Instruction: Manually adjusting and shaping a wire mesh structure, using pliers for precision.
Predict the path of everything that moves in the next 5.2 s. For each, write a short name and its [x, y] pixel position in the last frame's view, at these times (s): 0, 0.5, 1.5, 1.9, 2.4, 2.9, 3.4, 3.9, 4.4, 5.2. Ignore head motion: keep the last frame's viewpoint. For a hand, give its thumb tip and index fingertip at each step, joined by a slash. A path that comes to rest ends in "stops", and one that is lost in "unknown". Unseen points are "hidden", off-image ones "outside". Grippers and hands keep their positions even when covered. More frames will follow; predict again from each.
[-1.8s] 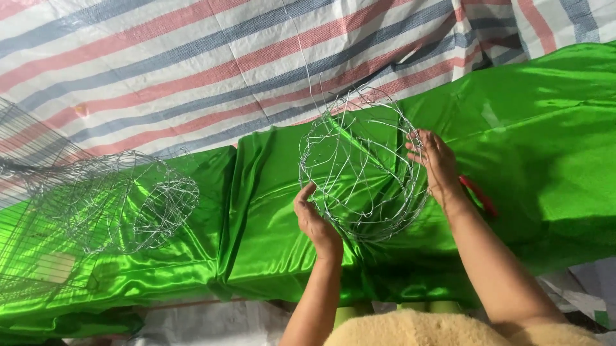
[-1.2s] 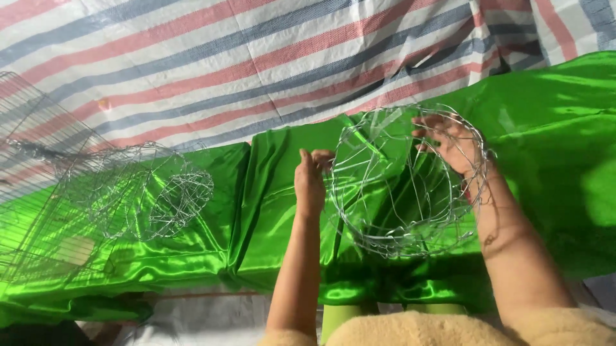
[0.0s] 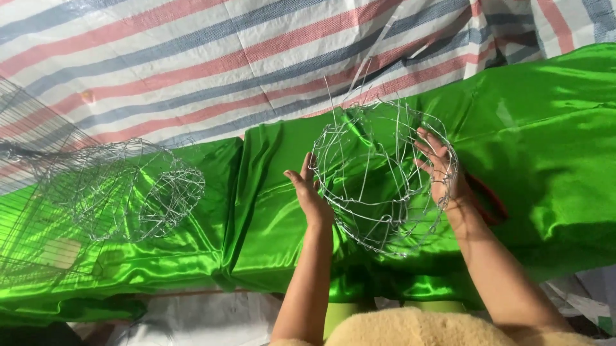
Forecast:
round silver wire basket frame: [383, 176] [383, 171] [446, 131] [441, 126] [420, 132] [400, 153] [395, 155] [402, 150] [388, 152] [380, 165]
left hand: [284, 176]/[307, 152] [293, 184]/[307, 160] [303, 164]/[295, 142] [295, 197]/[277, 182] [336, 230]/[358, 217] [281, 155]/[278, 146] [280, 188]/[273, 173] [318, 185]/[316, 170] [301, 170]/[303, 155] [295, 161]/[301, 149]
right hand: [446, 144]/[423, 128] [476, 138]/[433, 127] [550, 123]/[531, 133] [545, 133]/[518, 135] [507, 141]/[494, 137] [482, 153]/[467, 144] [464, 156]/[459, 149] [502, 140]/[472, 141] [458, 142]/[440, 129] [467, 116]/[460, 114]

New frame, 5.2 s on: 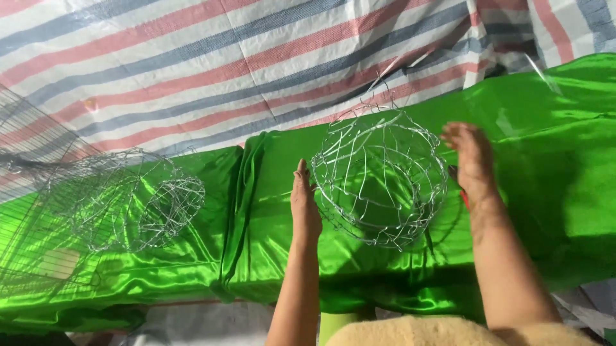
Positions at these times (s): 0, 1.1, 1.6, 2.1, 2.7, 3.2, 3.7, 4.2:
round silver wire basket frame: [379, 175] [390, 176] [388, 179] [389, 177] [385, 181] [391, 179] [392, 186] [377, 177]
left hand: [294, 172]/[300, 159] [302, 189]/[308, 171] [304, 190]/[312, 176] [299, 191]/[304, 177] [317, 186]/[323, 177] [320, 191]/[323, 180] [322, 184]/[325, 175] [329, 184]/[332, 175]
right hand: [466, 127]/[459, 124] [457, 138]/[432, 127] [442, 161]/[438, 138] [446, 177]/[443, 140] [449, 178]/[444, 142] [457, 178]/[458, 140] [458, 169]/[461, 138] [452, 163]/[429, 161]

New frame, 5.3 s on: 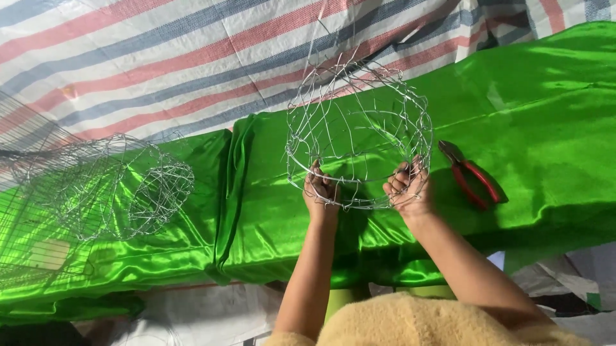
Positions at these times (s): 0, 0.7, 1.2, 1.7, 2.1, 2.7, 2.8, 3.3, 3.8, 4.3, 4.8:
round silver wire basket frame: [359, 136] [345, 134] [332, 130] [349, 132] [357, 141] [363, 137] [361, 139] [364, 140] [360, 140] [351, 146] [350, 145]
left hand: [316, 169]/[318, 161] [308, 170]/[310, 165] [305, 170]/[306, 165] [307, 170]/[307, 164] [305, 168]/[309, 171] [329, 174]/[338, 167] [340, 172]/[355, 179] [343, 170]/[357, 201] [339, 174]/[354, 190] [356, 176]/[343, 179] [359, 171]/[346, 176]
right hand: [417, 156]/[405, 165] [423, 150]/[387, 152] [400, 167]/[385, 166] [417, 160]/[401, 163] [371, 170]/[376, 151] [382, 149]/[389, 153] [382, 149]/[390, 154] [380, 156]/[387, 163] [373, 157]/[377, 162] [365, 174]/[364, 175] [385, 161]/[391, 150]

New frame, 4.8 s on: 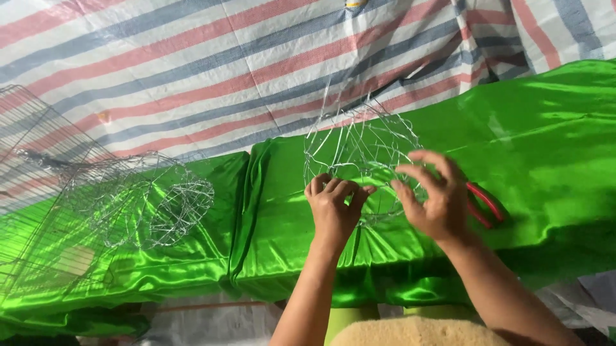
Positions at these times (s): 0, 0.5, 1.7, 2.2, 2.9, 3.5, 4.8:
left hand: [371, 188]/[359, 192] [380, 177]/[360, 152] [337, 163]/[318, 140] [380, 189]/[362, 185] [376, 188]/[347, 199] [363, 181]/[332, 193] [366, 199]/[359, 195]
right hand: [396, 179]/[401, 169] [376, 182]/[391, 174] [385, 164]/[386, 165] [393, 180]/[411, 179] [383, 183]/[383, 182] [394, 179]/[397, 160] [369, 220]/[373, 190]

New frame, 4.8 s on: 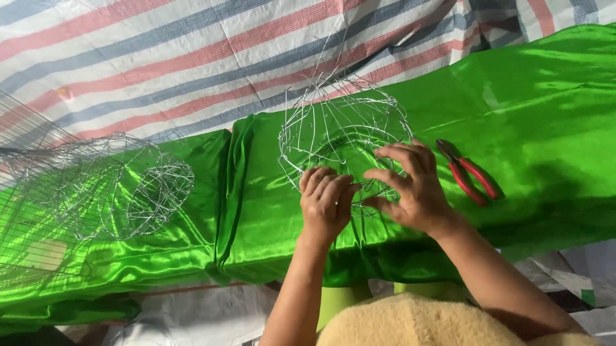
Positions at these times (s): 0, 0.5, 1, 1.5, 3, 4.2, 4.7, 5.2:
left hand: [360, 183]/[352, 179] [354, 189]/[367, 169] [354, 188]/[368, 182] [359, 186]/[370, 184] [364, 187]/[373, 189] [377, 184]/[376, 173] [377, 182]/[378, 175] [367, 181]/[368, 174]
right hand: [363, 205]/[367, 173] [371, 180]/[380, 172] [367, 191]/[367, 196] [377, 191]/[380, 200] [391, 182]/[387, 188] [382, 184]/[380, 179] [393, 162]/[391, 177] [388, 186]/[391, 151]

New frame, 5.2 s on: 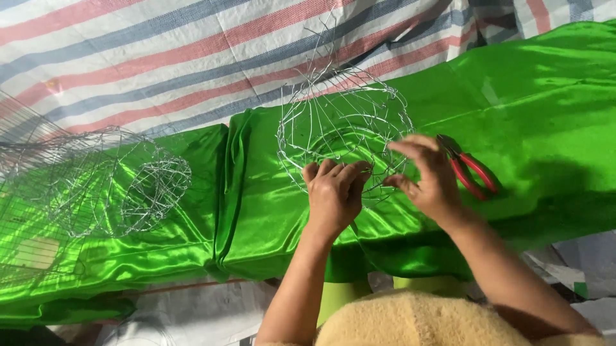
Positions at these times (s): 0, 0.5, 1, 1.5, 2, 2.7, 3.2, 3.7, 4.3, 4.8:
round silver wire basket frame: [346, 137] [348, 139] [354, 142] [358, 140] [358, 140] [361, 141] [362, 141] [363, 139] [363, 142] [358, 144]
red-handled pliers: [467, 167] [467, 167] [467, 167] [467, 167] [467, 167] [467, 167] [460, 165] [470, 164] [490, 174] [490, 174]
left hand: [368, 173]/[369, 166] [370, 175]/[368, 173] [372, 181]/[369, 178] [384, 184]/[369, 182] [384, 186]/[374, 182] [377, 187]/[368, 187] [381, 195]/[362, 187] [382, 184]/[367, 192] [374, 181]/[365, 195] [374, 186]/[365, 197]
right hand: [388, 178]/[392, 143] [376, 166]/[367, 156] [378, 182]/[371, 164] [386, 175]/[386, 163] [385, 178]/[383, 181] [383, 185]/[378, 167] [436, 177]/[461, 160] [463, 171]/[476, 167] [430, 164]/[434, 158] [378, 186]/[370, 173]

